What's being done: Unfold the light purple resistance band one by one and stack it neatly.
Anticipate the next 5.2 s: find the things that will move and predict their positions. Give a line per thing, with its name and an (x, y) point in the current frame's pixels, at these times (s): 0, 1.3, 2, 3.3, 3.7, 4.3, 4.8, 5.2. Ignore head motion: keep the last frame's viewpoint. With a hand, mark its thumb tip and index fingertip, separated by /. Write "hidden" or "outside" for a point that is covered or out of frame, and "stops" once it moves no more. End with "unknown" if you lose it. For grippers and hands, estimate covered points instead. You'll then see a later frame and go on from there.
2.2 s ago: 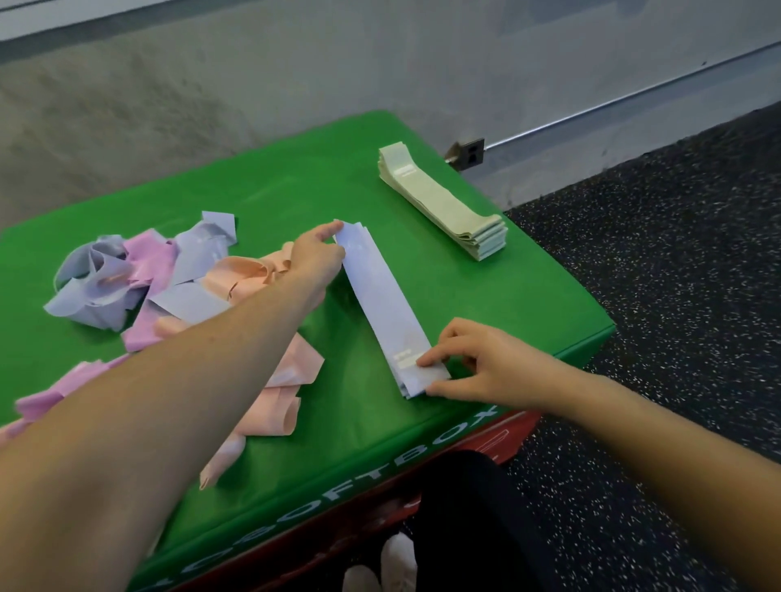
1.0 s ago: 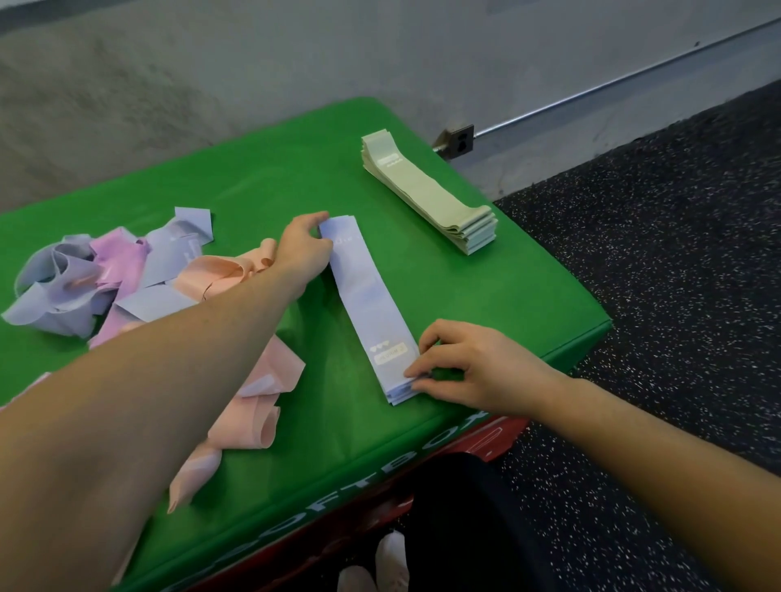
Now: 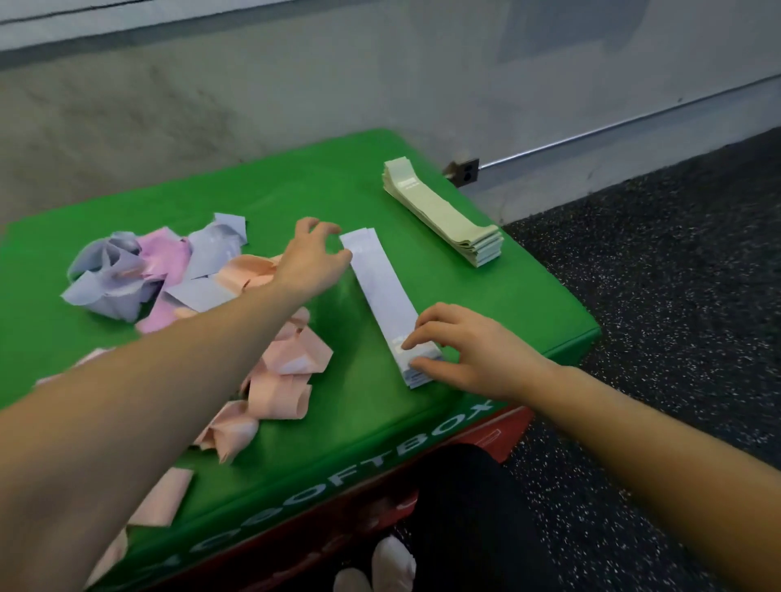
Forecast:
light purple resistance band: (107, 290) (107, 290) (105, 295) (170, 355) (205, 366) (268, 345) (280, 407) (243, 413)
left hand: (347, 250)/(336, 227) (68, 402)/(78, 381) (73, 395)/(59, 367) (124, 401)/(117, 352) (149, 388)/(148, 369) (139, 356)/(164, 363) (218, 370)/(224, 325) (161, 364)/(151, 378)
right hand: (413, 360)/(404, 346) (130, 345)/(118, 335) (109, 317)/(115, 319) (180, 332)/(185, 321) (221, 383)/(231, 376) (232, 309)/(232, 314) (212, 372)/(180, 368) (257, 337)/(262, 339)

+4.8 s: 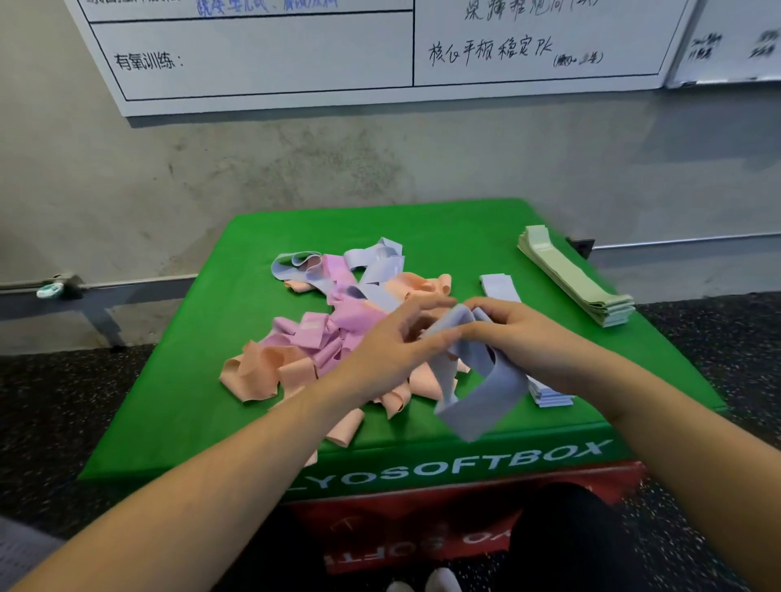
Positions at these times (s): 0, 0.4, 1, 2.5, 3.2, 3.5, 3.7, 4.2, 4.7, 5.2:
light purple resistance band: (478, 372) (457, 369) (445, 384) (497, 404) (475, 366) (475, 344) (460, 337) (459, 344) (463, 353) (485, 325)
left hand: (455, 332)/(455, 307) (426, 318)/(431, 322) (405, 300)/(412, 300) (483, 339)/(497, 335) (455, 295)/(440, 289) (442, 288)/(449, 288) (409, 281)/(419, 279) (387, 296)/(392, 290) (388, 301)/(390, 291) (416, 278)/(414, 263)
right hand: (452, 332)/(437, 324) (485, 318)/(487, 320) (491, 424)/(481, 398) (495, 339)/(489, 332) (473, 397)/(506, 372) (497, 403)/(510, 388) (519, 400)/(513, 398) (549, 390)/(523, 389) (541, 395)/(542, 385) (565, 402)/(566, 383)

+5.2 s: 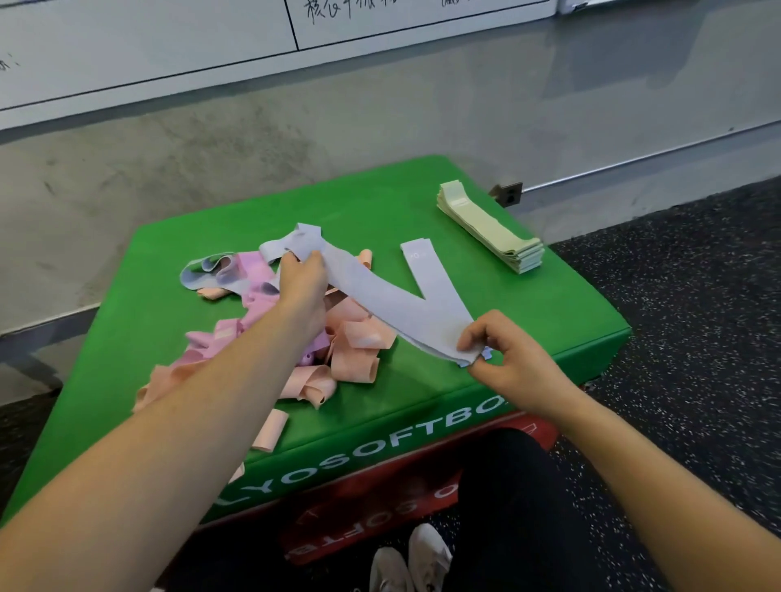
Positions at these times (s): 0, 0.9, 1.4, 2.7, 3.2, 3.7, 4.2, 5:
light purple resistance band: (384, 302) (450, 264) (454, 277) (405, 307) stops
light purple resistance band: (295, 260) (295, 260) (295, 260) (295, 260) (295, 260) (295, 260) (295, 260) (299, 281)
left hand: (315, 265)/(313, 248) (407, 236)/(406, 221) (410, 243)/(413, 233) (414, 246)/(412, 236) (325, 295)/(333, 290) (205, 344)/(210, 331) (260, 304)/(267, 283) (274, 322)/(281, 309)
right hand: (469, 361)/(462, 345) (476, 328)/(465, 321) (478, 350)/(473, 346) (479, 337)/(470, 324) (425, 338)/(417, 333) (314, 309)/(305, 310) (284, 272)/(276, 265) (295, 279)/(301, 283)

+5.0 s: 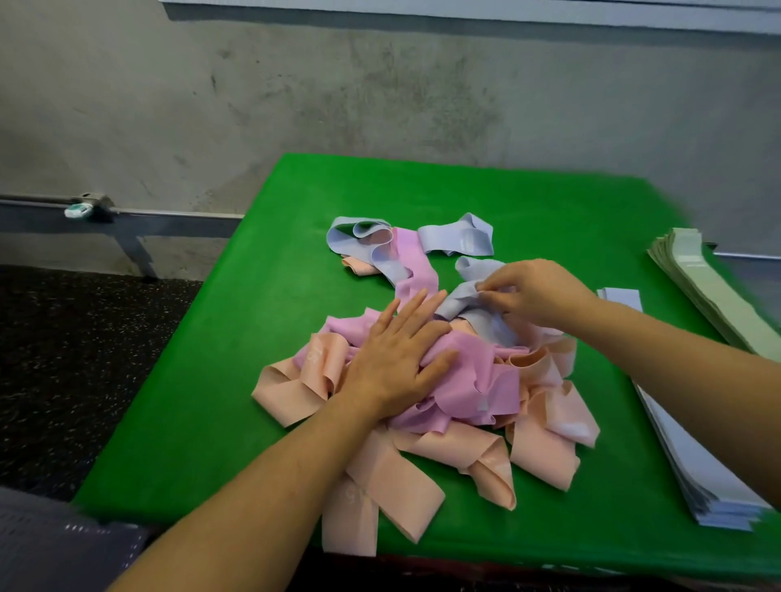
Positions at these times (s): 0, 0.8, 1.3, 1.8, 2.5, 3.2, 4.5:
light purple resistance band: (476, 297) (552, 324) (633, 385) (740, 478) (704, 574) (697, 582) outside
left hand: (451, 349)/(449, 326) (480, 364)/(473, 344) (528, 319)/(518, 309) (667, 409)/(663, 426) (668, 556)/(665, 529) (652, 471)/(683, 436) (615, 442)/(660, 474)
right hand: (478, 295)/(478, 299) (578, 309)/(613, 316) (652, 337)/(662, 354) (770, 395)/outside outside outside/(753, 529) (716, 485)/(744, 506)

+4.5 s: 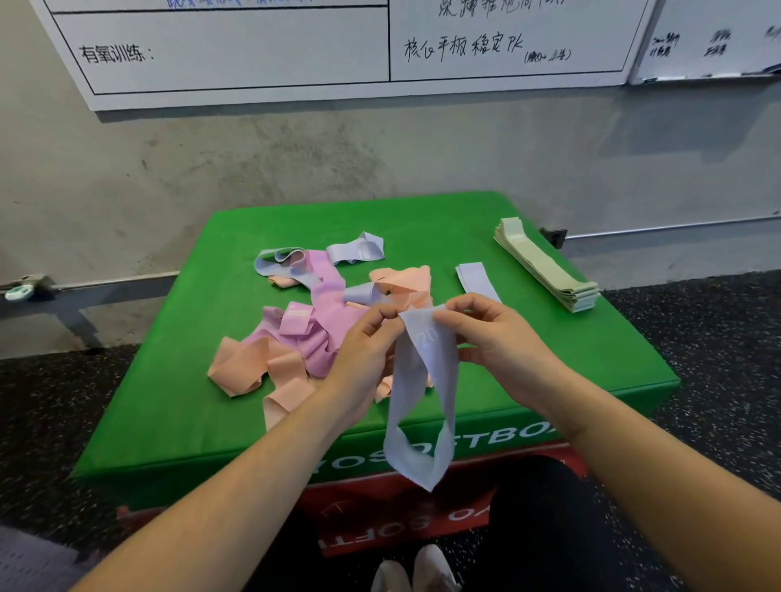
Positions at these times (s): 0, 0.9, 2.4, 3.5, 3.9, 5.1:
light purple resistance band: (423, 393) (479, 350) (491, 295) (488, 325) (490, 326) (487, 300)
left hand: (405, 319)/(416, 323) (471, 282)/(483, 275) (474, 247)/(478, 235) (472, 270)/(465, 261) (473, 273)/(472, 263) (419, 286)/(429, 279)
right hand: (432, 316)/(438, 319) (500, 287)/(478, 304) (533, 349)/(528, 340) (531, 373)/(525, 364) (532, 367)/(528, 366) (495, 351)/(486, 345)

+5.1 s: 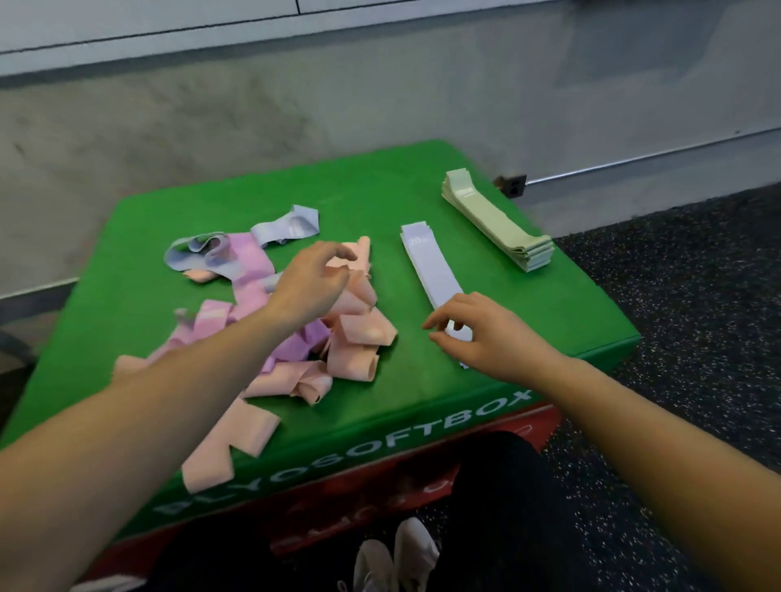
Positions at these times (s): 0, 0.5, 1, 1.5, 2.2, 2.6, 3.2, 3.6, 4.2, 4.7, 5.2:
light purple resistance band: (203, 254) (203, 254) (203, 254) (203, 254) (192, 293) (246, 302) (311, 252) (338, 319) (394, 344) (358, 376) (372, 394)
left hand: (344, 266)/(356, 257) (228, 324)/(236, 312) (202, 311)/(208, 308) (194, 312)/(203, 309) (224, 321)/(170, 282) (236, 329)/(215, 290) (239, 302)/(227, 273) (315, 294)/(328, 282) (322, 324)/(328, 322) (296, 311)/(311, 326) (295, 320)/(315, 333)
right hand: (432, 335)/(423, 328) (328, 317)/(320, 320) (221, 275)/(219, 270) (200, 251)/(224, 242) (216, 285)/(204, 279) (250, 320)/(276, 316) (295, 237)/(300, 234) (341, 282)/(312, 285) (383, 340)/(387, 352) (381, 343)/(366, 346) (358, 361)/(368, 281)

